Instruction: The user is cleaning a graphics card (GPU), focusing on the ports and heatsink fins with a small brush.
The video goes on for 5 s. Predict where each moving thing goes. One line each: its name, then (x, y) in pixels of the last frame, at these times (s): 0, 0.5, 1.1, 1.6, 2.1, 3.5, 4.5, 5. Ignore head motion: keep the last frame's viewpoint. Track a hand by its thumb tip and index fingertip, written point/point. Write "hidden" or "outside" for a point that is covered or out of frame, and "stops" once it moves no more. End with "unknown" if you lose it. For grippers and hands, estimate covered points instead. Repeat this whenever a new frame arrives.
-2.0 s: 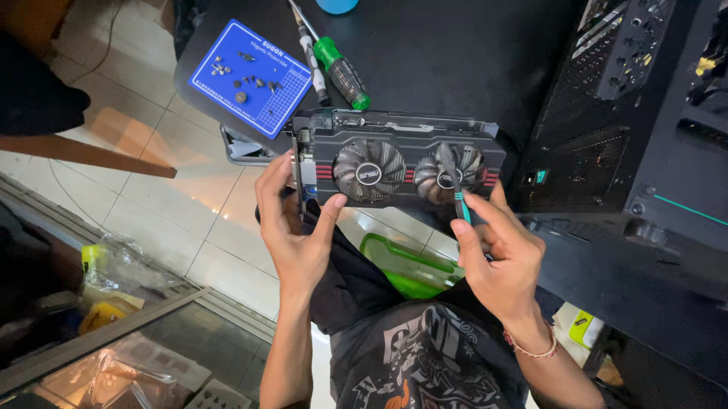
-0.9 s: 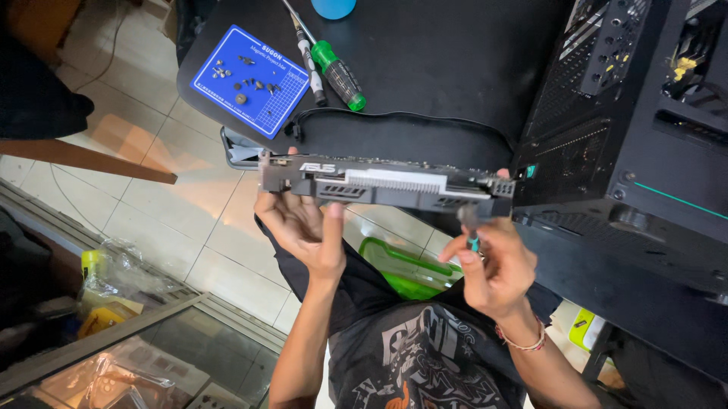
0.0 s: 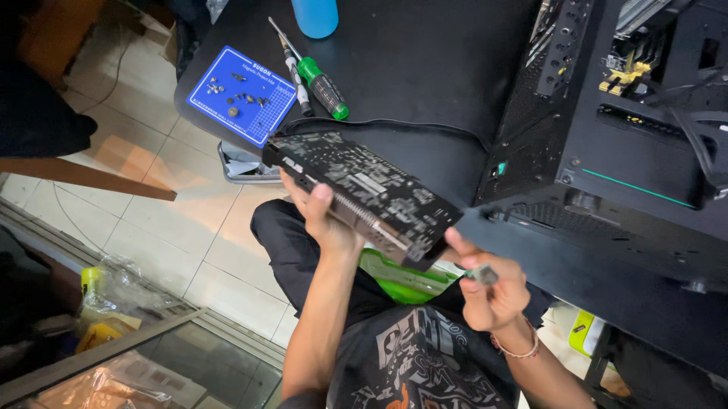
black ASUS dual-fan graphics card: (364, 195) (332, 227) (362, 245) (422, 285) (488, 344) outside outside outside
teal and gray toothbrush: (478, 275) (423, 192) (423, 167) (418, 172) stops
left hand: (327, 192)/(289, 158) (314, 209)/(319, 156) (317, 227)/(344, 152) (396, 258)/(412, 184) (445, 323)/(467, 266) outside outside outside
right hand: (465, 282)/(462, 268) (433, 213)/(428, 190) (435, 203)/(424, 186) (472, 311)/(469, 269) (551, 399)/(548, 344) outside outside outside

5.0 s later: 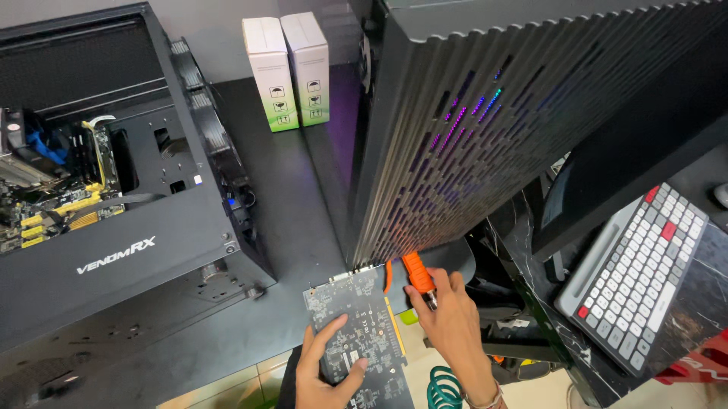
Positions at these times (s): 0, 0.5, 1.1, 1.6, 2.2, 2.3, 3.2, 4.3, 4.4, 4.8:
black ASUS dual-fan graphics card: (359, 347) (357, 331) (352, 339) (314, 389) outside outside outside outside outside outside
orange air blow gun with coiled teal hose: (414, 270) (415, 271) (423, 295) (412, 405) outside outside outside outside outside outside
left hand: (365, 363)/(348, 322) (368, 358)/(349, 314) (359, 359)/(342, 313) (316, 400)/(304, 352) outside outside outside outside outside outside
right hand: (411, 297)/(427, 281) (416, 293)/(434, 289) (432, 347)/(441, 325) outside/(395, 392) outside outside outside outside outside outside

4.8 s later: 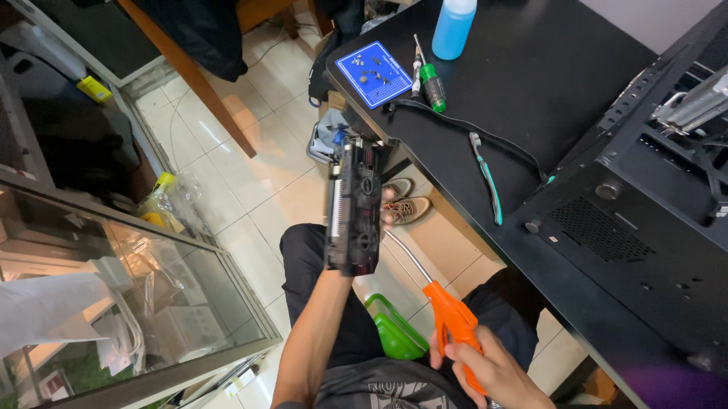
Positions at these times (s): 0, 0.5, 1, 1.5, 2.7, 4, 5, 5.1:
black ASUS dual-fan graphics card: (355, 202) (365, 204) (372, 204) (367, 202) (370, 205) (385, 208) stops
orange air blow gun with coiled teal hose: (454, 317) (445, 323) (437, 322) (452, 317) (454, 315) (450, 328) (465, 304) (464, 303)
left hand: (326, 224)/(391, 201) (367, 189)/(411, 181) (375, 196)/(405, 211) (361, 193)/(408, 180) (345, 208)/(411, 185) (369, 198)/(403, 201) (357, 230)/(416, 204) (357, 226)/(418, 207)
right hand: (447, 349)/(435, 357) (440, 352)/(436, 367) (431, 353)/(433, 377) (448, 348)/(444, 363) (452, 349)/(436, 353) (445, 355)/(442, 361) (460, 334)/(466, 375) (459, 335)/(447, 347)

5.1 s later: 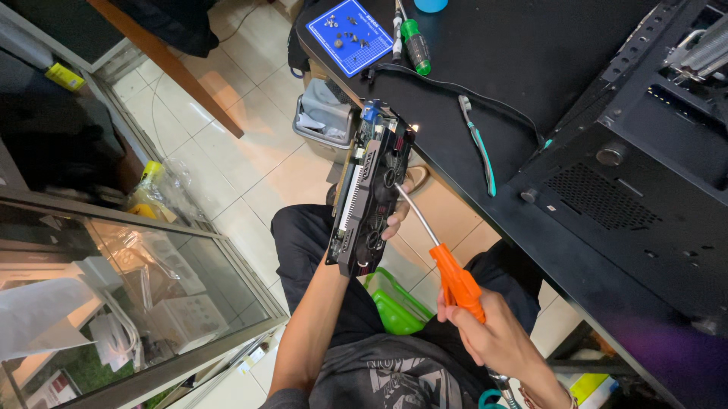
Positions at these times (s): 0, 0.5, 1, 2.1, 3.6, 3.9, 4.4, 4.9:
black ASUS dual-fan graphics card: (370, 191) (376, 198) (387, 204) (367, 196) (444, 240) (521, 312) outside outside
orange air blow gun with coiled teal hose: (457, 281) (460, 275) (470, 273) (469, 297) (530, 291) (601, 379) outside outside
left hand: (340, 207)/(404, 182) (372, 199)/(410, 192) (370, 198)/(414, 186) (351, 192)/(388, 190) (441, 221)/(485, 243) (474, 295)/(575, 343) outside outside
right hand: (453, 315)/(441, 327) (456, 310)/(438, 314) (463, 304)/(451, 320) (461, 326)/(455, 341) (542, 299)/(520, 284) (602, 403)/(579, 384) outside outside

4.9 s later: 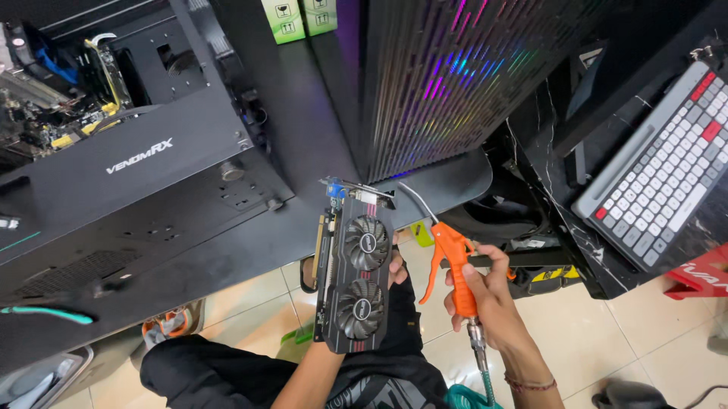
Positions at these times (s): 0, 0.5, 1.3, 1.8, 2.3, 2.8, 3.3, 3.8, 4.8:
black ASUS dual-fan graphics card: (356, 270) (361, 273) (366, 265) (360, 258) (343, 266) (290, 308) (173, 384) outside outside
teal and gray toothbrush: (34, 310) (34, 310) (34, 310) (34, 310) (34, 310) (34, 310) (34, 310) (22, 298) (175, 330)
orange air blow gun with coiled teal hose: (453, 257) (426, 205) (414, 175) (422, 185) stops
left hand: (343, 263)/(394, 249) (345, 257)/(379, 243) (294, 283)/(337, 264) (297, 288)/(343, 266) (274, 305)/(323, 271) (210, 368)/(262, 318) outside/(172, 355) outside outside/(110, 373)
right hand: (468, 272)/(475, 258) (433, 233)/(437, 194) (410, 181)/(423, 178) (437, 212)/(437, 194) (403, 237)/(411, 225) (325, 289)/(323, 295) (155, 333)/(146, 334) (17, 339)/outside (136, 360)/(134, 359)

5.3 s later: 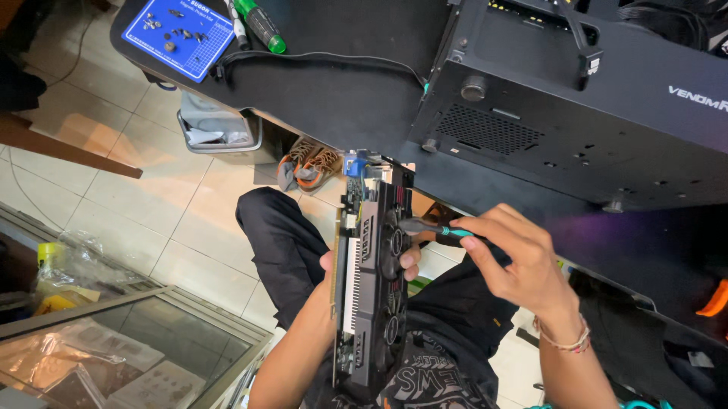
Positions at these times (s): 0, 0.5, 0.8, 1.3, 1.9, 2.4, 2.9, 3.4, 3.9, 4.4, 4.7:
teal and gray toothbrush: (457, 232) (461, 232) (462, 215) (469, 224) (467, 221) (466, 236) (471, 239) (453, 253) (472, 254) (470, 248) (460, 248)
left hand: (320, 254)/(400, 225) (312, 263)/(416, 244) (308, 267)/(418, 224) (316, 266)/(425, 233) (318, 262)/(411, 228) (311, 261)/(406, 235) (351, 277)/(403, 217) (350, 275)/(405, 214) (355, 282)/(390, 206) (325, 271)/(416, 245) (314, 264)/(404, 236)
right hand: (464, 242)/(456, 235) (476, 238)/(460, 234) (477, 222)/(476, 211) (486, 235)/(477, 225) (482, 228)/(485, 219) (480, 245)/(480, 234) (482, 258)/(485, 239) (475, 277)/(473, 249) (497, 279)/(481, 255) (491, 274)/(483, 250) (484, 272)/(482, 249)

